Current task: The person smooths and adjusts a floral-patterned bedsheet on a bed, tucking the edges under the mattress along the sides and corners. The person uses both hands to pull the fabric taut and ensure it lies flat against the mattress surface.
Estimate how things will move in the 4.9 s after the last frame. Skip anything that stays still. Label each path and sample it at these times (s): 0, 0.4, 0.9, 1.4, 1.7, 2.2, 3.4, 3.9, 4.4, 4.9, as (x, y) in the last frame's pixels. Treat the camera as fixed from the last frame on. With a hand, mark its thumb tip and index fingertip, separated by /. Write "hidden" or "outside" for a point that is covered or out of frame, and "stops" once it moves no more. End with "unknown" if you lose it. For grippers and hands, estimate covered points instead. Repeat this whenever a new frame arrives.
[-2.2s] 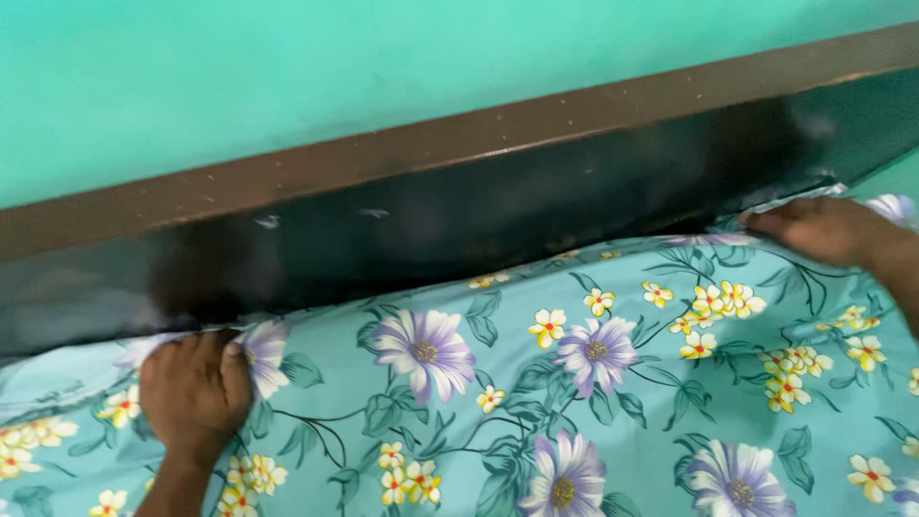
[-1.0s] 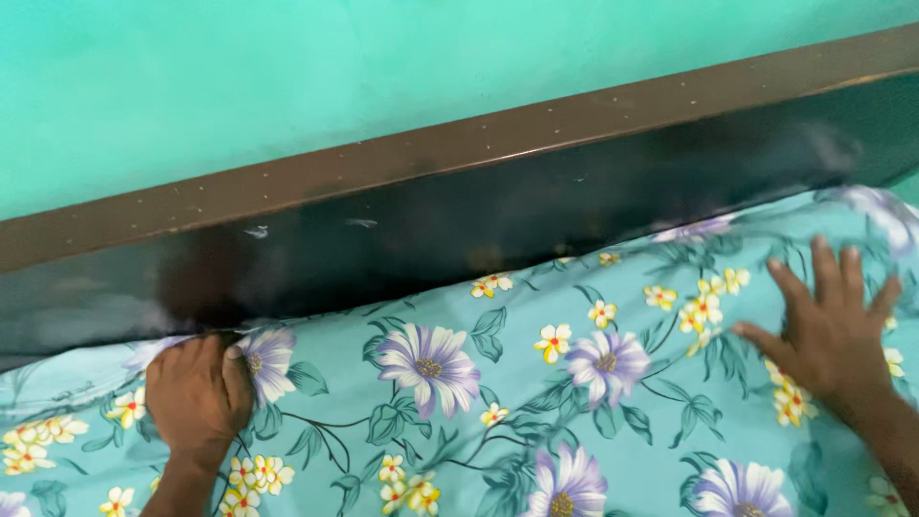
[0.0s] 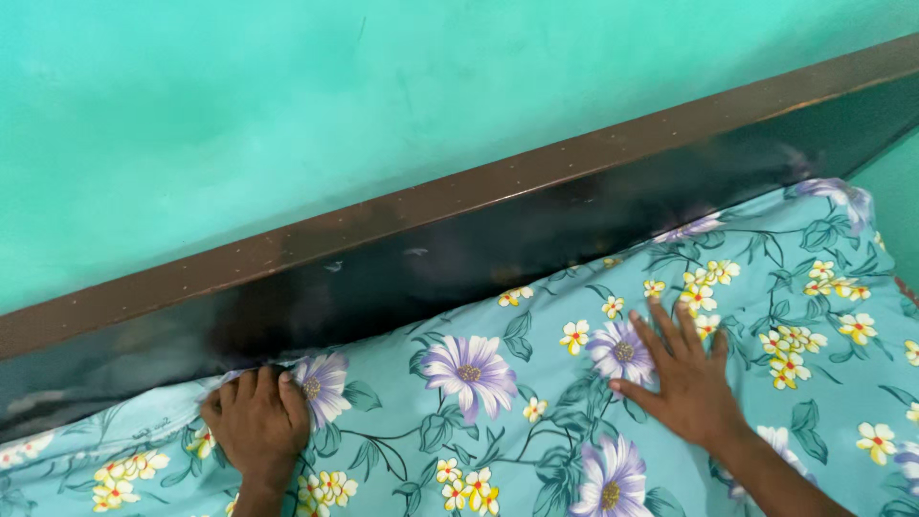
blue floral bedsheet: (531, 402) (546, 400) (583, 384) (563, 390) (565, 396) (466, 428) (628, 415) (760, 381) (818, 368) (843, 375)
left hand: (286, 377)/(276, 381) (280, 370)/(275, 380) (531, 329)/(519, 301) (482, 313)/(453, 323) (542, 379)/(522, 337) (397, 387)/(358, 348) (378, 391)/(342, 364) (696, 319)/(681, 281) (776, 260)/(715, 221) (857, 233)/(791, 203)
right hand: (616, 389)/(631, 319) (620, 375)/(661, 319) (621, 377)/(662, 323) (625, 381)/(666, 325) (616, 390)/(628, 321) (616, 387)/(627, 315) (639, 367)/(659, 328) (872, 473)/(904, 424) (878, 476)/(917, 429) (856, 486)/(901, 438)

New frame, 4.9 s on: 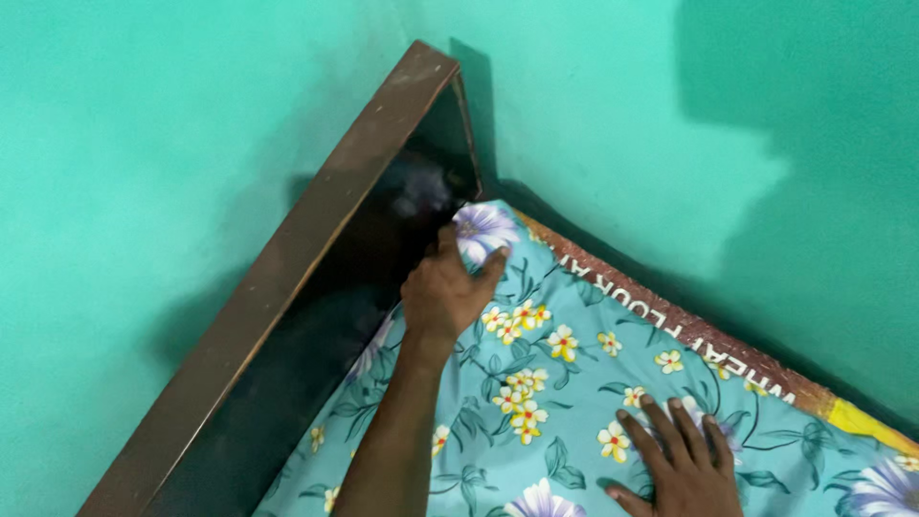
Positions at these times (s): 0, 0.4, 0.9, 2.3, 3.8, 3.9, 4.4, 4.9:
blue floral bedsheet: (553, 402) (570, 406) (559, 424) (521, 436) (545, 445) (542, 443) (558, 451) (551, 447)
left hand: (504, 258)/(453, 240) (488, 255)/(452, 254) (540, 257)/(485, 246) (449, 408)/(419, 354) (538, 262)/(488, 241) (543, 254)/(490, 227) (521, 243)/(486, 205) (523, 285)/(476, 232)
right hand: (607, 482)/(625, 413) (609, 486)/(629, 414) (613, 490)/(634, 417) (623, 471)/(634, 416) (620, 475)/(631, 415) stops

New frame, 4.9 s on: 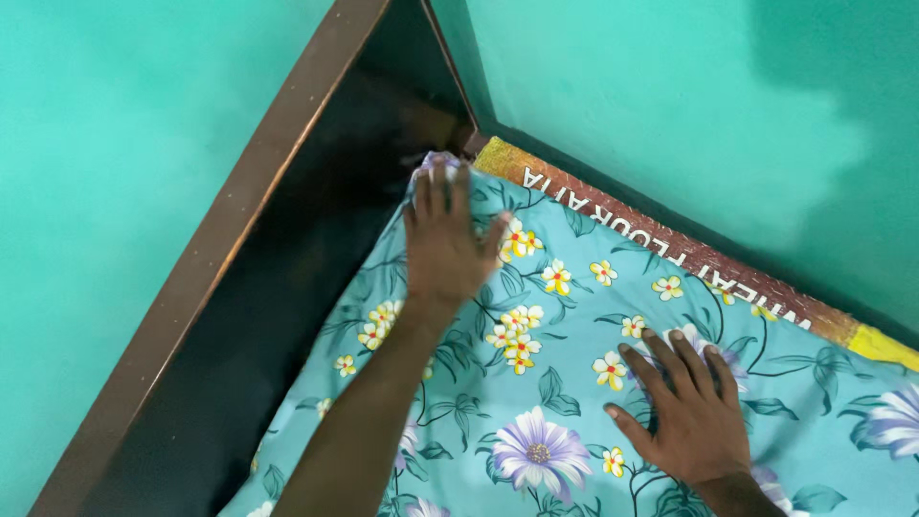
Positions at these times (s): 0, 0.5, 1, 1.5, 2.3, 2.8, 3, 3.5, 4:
blue floral bedsheet: (538, 373) (560, 394) (574, 385) (523, 372) (675, 450) (696, 463) (704, 471) (666, 455) (681, 471)
left hand: (509, 212)/(458, 158) (590, 312)/(578, 248) (572, 283)/(549, 234) (620, 361)/(591, 315) (635, 362)/(593, 316) (636, 361)/(592, 315) (638, 359)/(595, 313) (639, 365)/(597, 317) (632, 360)/(595, 317)
right hand: (612, 407)/(627, 347) (616, 408)/(631, 350) (615, 406)/(627, 344) (639, 392)/(630, 342) (910, 453)/outside outside outside outside outside

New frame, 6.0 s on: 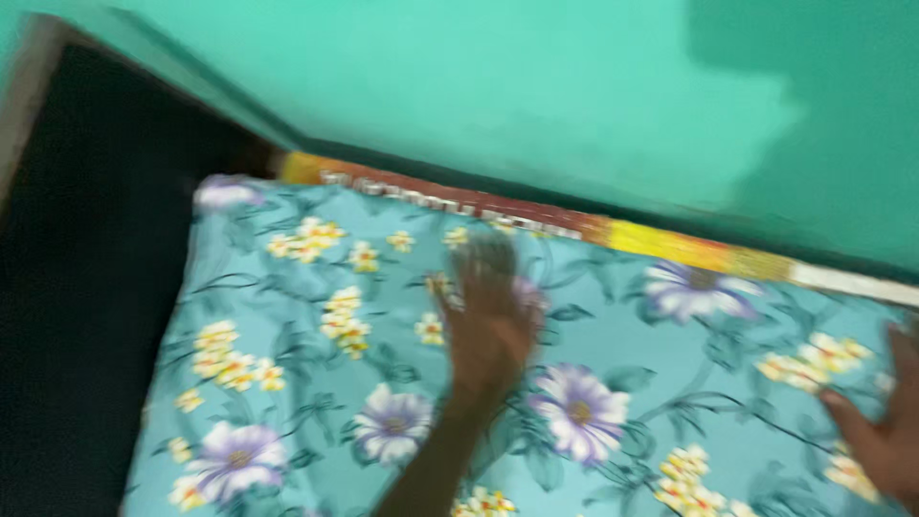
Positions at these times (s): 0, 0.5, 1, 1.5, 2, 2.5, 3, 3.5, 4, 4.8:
blue floral bedsheet: (538, 373) (642, 393) (777, 453) (914, 480) (908, 493) outside outside outside outside outside
left hand: (540, 303)/(505, 251) (869, 455)/(888, 385) (897, 441)/(875, 372) (914, 448)/(886, 371) (915, 453)/(867, 369) (903, 450)/(869, 375) outside/(874, 395) (884, 437)/(849, 395) (863, 417)/(838, 385) (888, 425)/(849, 390)
right hand: (829, 398)/(895, 339) (895, 390)/(902, 334) outside outside outside outside outside outside outside outside

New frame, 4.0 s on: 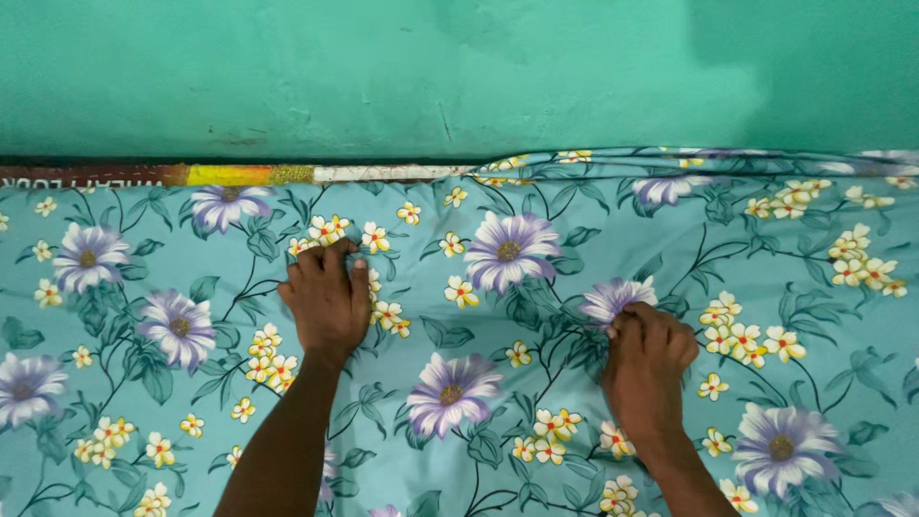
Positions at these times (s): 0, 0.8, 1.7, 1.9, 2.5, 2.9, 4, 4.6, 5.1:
blue floral bedsheet: (459, 345) (438, 328) (437, 337) (430, 340) (387, 345) (384, 352) (357, 371) (358, 375) (368, 355)
left hand: (360, 265)/(349, 246) (362, 263)/(344, 246) (368, 263)/(347, 246) (366, 264)/(344, 248) (365, 263)/(343, 248) (365, 264)/(342, 246) (379, 272)/(340, 224) (384, 274)/(336, 223) (368, 184)/(323, 156)
right hand: (614, 332)/(620, 320) (609, 188)/(626, 195) (706, 200)/(715, 181) (700, 194)/(712, 177) (476, 213)/(504, 185) (543, 215)/(593, 199) (467, 317)/(469, 250) (521, 312)/(563, 235) (535, 296)/(586, 227)

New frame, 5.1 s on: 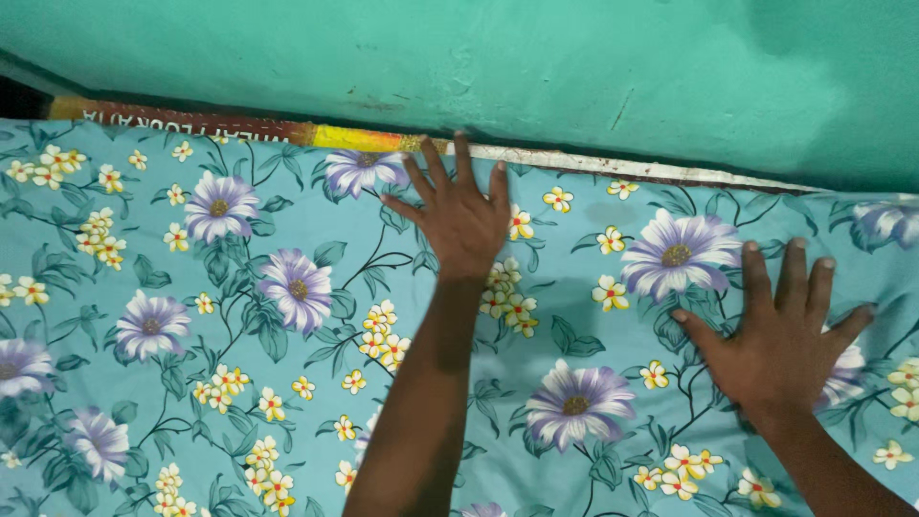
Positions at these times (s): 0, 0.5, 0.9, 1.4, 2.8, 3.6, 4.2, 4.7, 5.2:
blue floral bedsheet: (488, 352) (409, 334) (460, 330) (612, 331) (869, 412) (882, 411) outside outside outside
left hand: (514, 172)/(466, 135) (633, 221)/(605, 163) (363, 251)/(323, 223) (748, 320)/(751, 273) (764, 317)/(754, 266) stops
right hand: (681, 318)/(756, 250) (678, 320)/(756, 255) (688, 309)/(756, 249) (779, 307)/(812, 254) outside outside outside outside outside

